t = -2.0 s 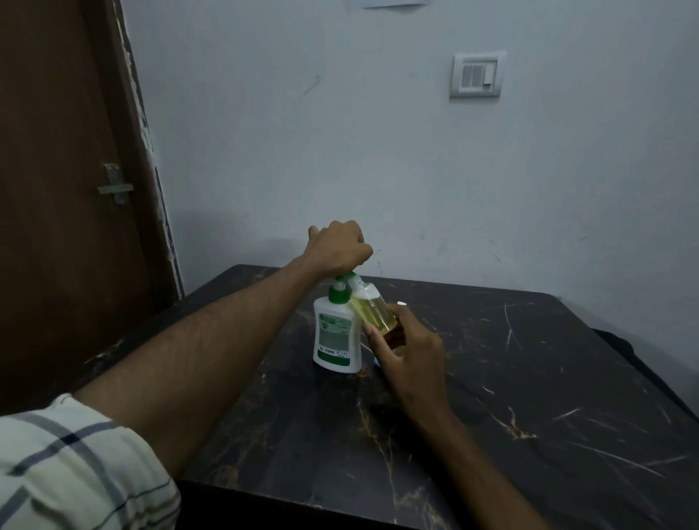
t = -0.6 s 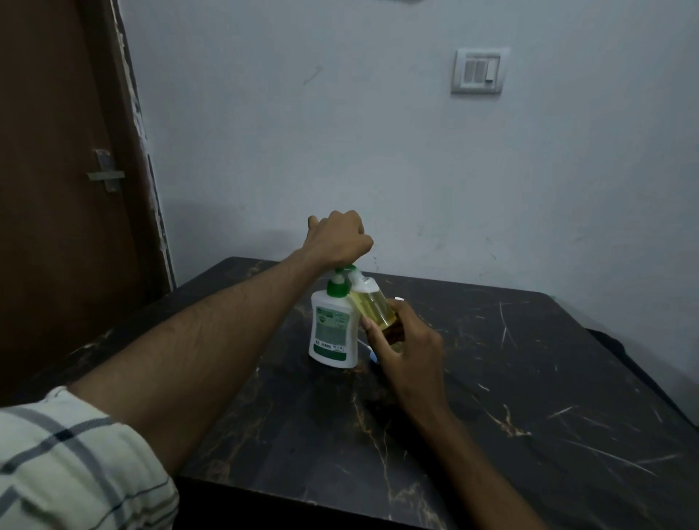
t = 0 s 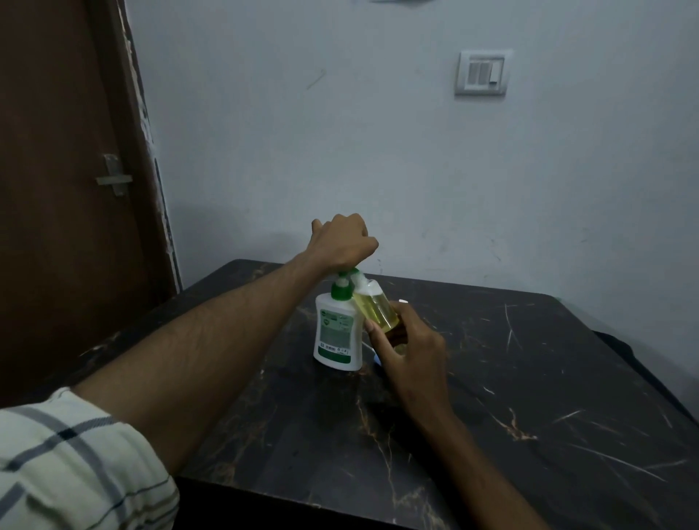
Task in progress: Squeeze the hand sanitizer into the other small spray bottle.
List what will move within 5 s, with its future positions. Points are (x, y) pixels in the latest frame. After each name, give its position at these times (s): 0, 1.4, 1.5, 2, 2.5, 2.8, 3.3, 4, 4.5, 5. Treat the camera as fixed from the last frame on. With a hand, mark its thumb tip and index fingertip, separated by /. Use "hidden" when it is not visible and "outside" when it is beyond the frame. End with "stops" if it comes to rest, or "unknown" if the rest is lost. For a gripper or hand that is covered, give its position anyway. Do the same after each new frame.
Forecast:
small clear bottle of yellow liquid: (375, 306) (374, 306) (375, 305) (375, 305) (376, 305) (375, 305) (375, 306) (383, 302) (379, 292) (392, 307)
left hand: (364, 242)/(357, 250) (366, 245)/(357, 255) (364, 246)/(357, 258) (365, 246)/(357, 256) (366, 243)/(358, 257) (366, 242)/(358, 255) (365, 246)/(358, 256) (350, 237)/(349, 249) (346, 242)/(348, 258) (313, 289)/(332, 277)
right hand: (368, 324)/(377, 308) (368, 323)/(377, 308) (366, 323)/(376, 309) (366, 323)/(376, 306) (368, 321)/(378, 308) (368, 323)/(377, 305) (366, 324)/(377, 309) (380, 320)/(389, 305) (378, 304)/(381, 306) (391, 318)/(389, 324)

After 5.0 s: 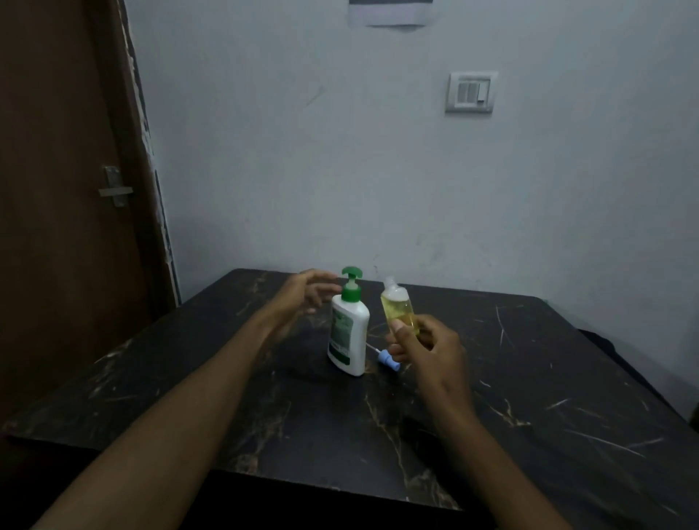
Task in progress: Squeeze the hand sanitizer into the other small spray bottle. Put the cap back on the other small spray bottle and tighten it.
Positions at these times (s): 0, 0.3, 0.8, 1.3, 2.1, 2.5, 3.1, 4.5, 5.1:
white sanitizer bottle with green pump: (348, 328) (350, 325) (333, 322) (328, 321) stops
small clear bottle of yellow liquid: (399, 309) (410, 329) (391, 370) (375, 388) stops
blue spray cap with tube: (388, 360) (388, 360) (388, 360) (388, 360) (388, 360) (380, 353) (455, 394) (377, 335) (367, 354)
left hand: (320, 294)/(338, 283) (345, 353)/(353, 314) (329, 350)/(332, 321) (324, 352)/(322, 318) (383, 407)/(373, 368) (381, 407)/(375, 383) (384, 407)/(376, 386) stops
right hand: (398, 320)/(396, 325) (406, 344)/(404, 339) (383, 386)/(387, 367) (366, 407)/(375, 396) (388, 358)/(399, 352) (386, 356)/(404, 365) (470, 406)/(480, 407) (393, 322)/(388, 315) (382, 344)/(375, 334)

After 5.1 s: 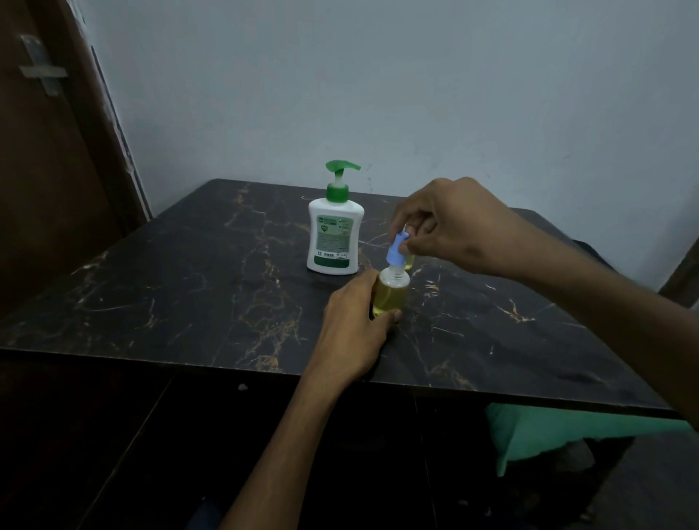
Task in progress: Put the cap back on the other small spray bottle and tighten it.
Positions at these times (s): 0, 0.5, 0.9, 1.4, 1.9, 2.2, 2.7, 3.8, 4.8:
small clear bottle of yellow liquid: (391, 292) (391, 293) (392, 293) (391, 292) (392, 293) (391, 293) (392, 293) (393, 290) (400, 250)
blue spray cap with tube: (396, 251) (398, 259) (397, 262) (398, 258) (396, 264) (396, 257) (400, 250) (399, 251) (403, 221)
left hand: (398, 310)/(392, 292) (398, 309)/(393, 291) (398, 307)/(392, 285) (396, 308)/(390, 283) (397, 308)/(390, 274) (395, 309)/(389, 280) (396, 309)/(390, 272) (396, 308)/(395, 276) (401, 262)/(393, 243)
right hand: (405, 245)/(396, 235) (396, 251)/(400, 244) (375, 245)/(426, 246) (407, 261)/(391, 264) (366, 257)/(410, 239) (394, 271)/(375, 256) (379, 264)/(411, 254) (387, 266)/(404, 257) (416, 259)/(417, 236)

